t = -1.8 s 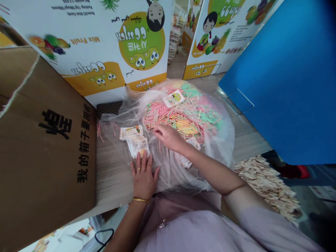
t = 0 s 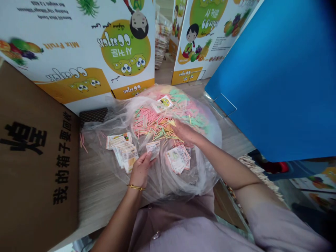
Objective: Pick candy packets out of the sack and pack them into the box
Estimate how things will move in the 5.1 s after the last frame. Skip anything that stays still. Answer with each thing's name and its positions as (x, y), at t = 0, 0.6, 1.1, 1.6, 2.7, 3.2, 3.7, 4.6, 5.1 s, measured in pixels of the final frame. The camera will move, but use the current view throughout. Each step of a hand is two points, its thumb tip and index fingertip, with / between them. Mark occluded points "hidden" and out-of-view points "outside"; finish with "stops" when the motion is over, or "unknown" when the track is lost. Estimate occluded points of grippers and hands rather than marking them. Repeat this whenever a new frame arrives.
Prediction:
small white candy packet: (153, 149) (150, 147) (155, 147) (154, 147) (151, 151) (134, 163) (130, 161) stops
small white candy packet: hidden hidden hidden hidden hidden (180, 152) (176, 157) (158, 162) (149, 156)
bunch of yellow candy sticks: (172, 123) (156, 144) (166, 127) (159, 135) (152, 154) hidden hidden hidden hidden
left hand: (152, 152)/(154, 152) (150, 150)/(151, 151) (150, 153)/(152, 150) (150, 153)/(152, 150) (152, 154)/(153, 149) (136, 178)/(134, 170) (149, 180)/(145, 168) (158, 159)/(159, 159) (148, 152)/(149, 153)
right hand: (171, 127)/(171, 122) (152, 145)/(152, 142) (163, 118)/(160, 137) (152, 132)/(147, 144) (160, 120)/(156, 113) (132, 159)/(134, 159) (182, 150)/(185, 150) (170, 133)/(168, 131) (171, 130)/(170, 128)

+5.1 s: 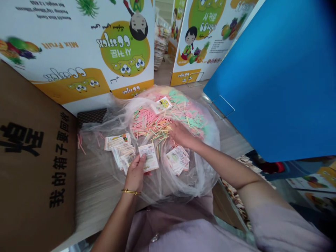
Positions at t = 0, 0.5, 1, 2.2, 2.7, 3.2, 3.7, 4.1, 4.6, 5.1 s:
small white candy packet: (149, 157) (148, 150) (150, 150) (152, 151) (154, 151) (152, 154) (152, 159) (143, 166) (130, 164) (131, 167)
bunch of yellow candy sticks: hidden (167, 127) (157, 144) (156, 140) (152, 148) hidden hidden hidden hidden hidden
left hand: (147, 154)/(148, 154) (149, 151)/(150, 152) (148, 153)/(150, 151) (149, 154)/(151, 151) (153, 155)/(155, 149) (154, 156)/(154, 152) (157, 160)/(156, 155) (148, 168)/(147, 161) (149, 184)/(144, 170) (148, 178)/(148, 169)
right hand: (170, 131)/(169, 129) (159, 132)/(158, 130) (151, 145)/(155, 146) (148, 136)/(142, 148) (147, 139)/(142, 145) (149, 143)/(142, 147) (146, 144)/(145, 148) (143, 159)/(144, 157) (151, 143)/(150, 144) (188, 147)/(186, 143)

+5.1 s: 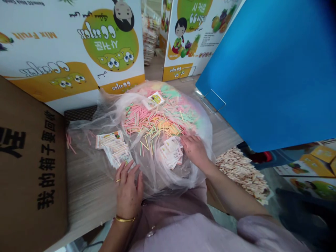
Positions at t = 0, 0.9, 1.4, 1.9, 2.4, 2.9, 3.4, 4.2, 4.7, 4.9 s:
small white candy packet: (173, 146) (162, 174) (162, 175) (156, 167) (147, 159) (145, 155) (143, 157) (144, 153) (139, 152) (140, 150)
bunch of yellow candy sticks: hidden hidden hidden (174, 124) (155, 143) (154, 139) (156, 143) (154, 143) (157, 138) (150, 150)
left hand: (141, 174)/(141, 165) (158, 175)/(158, 171) (161, 168)/(158, 164) (155, 160)/(153, 161) (143, 148)/(144, 149) (144, 153)/(147, 152) (144, 155)/(146, 156) (143, 156)/(148, 155) (139, 154)/(141, 154) (140, 154)/(141, 153)
right hand: (181, 141)/(179, 138) (145, 140)/(146, 142) (172, 131)/(174, 127) (172, 127)/(172, 128) (150, 144)/(153, 143) (149, 141)/(154, 143) (148, 147)/(143, 142) (146, 148)/(151, 149) (148, 139)/(148, 139) (145, 153)/(142, 146)

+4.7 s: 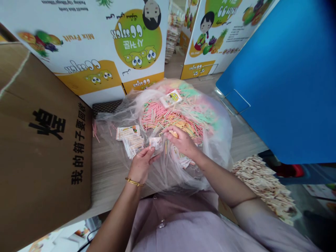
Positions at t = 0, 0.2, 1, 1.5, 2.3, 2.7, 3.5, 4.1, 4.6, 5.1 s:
small white candy packet: (156, 146) (157, 144) (161, 144) (161, 143) (161, 144) (160, 146) (140, 156) (142, 152) stops
small white candy packet: hidden hidden hidden hidden hidden hidden (188, 149) (188, 148) (181, 154) (167, 152)
bunch of yellow candy sticks: (174, 134) (166, 146) (167, 136) (163, 139) (163, 142) (161, 151) hidden hidden hidden hidden
left hand: (156, 147)/(157, 148) (157, 147)/(157, 147) (158, 149)/(160, 146) (157, 148)/(161, 146) (158, 147)/(161, 146) (156, 146)/(160, 145) (150, 167)/(149, 160) (154, 162)/(154, 159) (175, 159)/(176, 159) (166, 150)/(166, 150)
right hand: (166, 135)/(164, 135) (161, 148)/(159, 141) (167, 120)/(163, 137) (161, 128)/(148, 138) (163, 127)/(153, 130) (164, 131)/(151, 135) (152, 142)/(151, 143) (196, 143)/(194, 140) (180, 151)/(181, 155) (180, 123)/(178, 122)

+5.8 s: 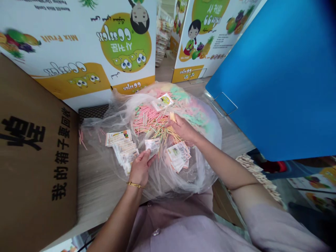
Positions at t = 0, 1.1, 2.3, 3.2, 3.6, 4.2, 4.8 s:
bunch of yellow candy sticks: (173, 118) (163, 128) (159, 135) (158, 145) (153, 149) (151, 151) (151, 153)
left hand: (151, 150)/(152, 151) (150, 149)/(151, 149) (149, 149)/(151, 147) (155, 151)/(156, 148) (154, 151)/(154, 144) (156, 153)/(154, 146) (158, 156)/(157, 148)
right hand: (169, 121)/(167, 122) (159, 119)/(151, 134) (151, 131)/(142, 140) (155, 121)/(139, 135) (161, 117)/(152, 125) (153, 125)/(150, 129) (150, 135)/(144, 142)

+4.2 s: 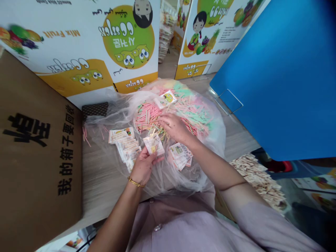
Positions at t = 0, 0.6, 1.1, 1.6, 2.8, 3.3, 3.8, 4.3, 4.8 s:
small white candy packet: (154, 146) (155, 148) (159, 149) (156, 144) (140, 163) (137, 164) (138, 164) hidden hidden
stack of filled candy packets: (127, 147) (127, 147) (127, 147) (127, 147) (127, 147) (129, 153) (132, 158) stops
left hand: (159, 151)/(157, 144) (160, 153)/(160, 146) (165, 158)/(165, 151) (160, 156)/(160, 151) (134, 173)/(121, 170) (138, 167)/(121, 159) (140, 166)/(113, 155) (139, 166)/(129, 157) (142, 168)/(129, 156)
right hand: (155, 122)/(153, 126) (153, 133)/(147, 140) (157, 128)/(141, 133) (155, 138)/(146, 134) (138, 159)/(141, 159) (117, 138)/(115, 135) (114, 151)/(122, 153) (145, 139)/(139, 138) (139, 140)/(131, 142)

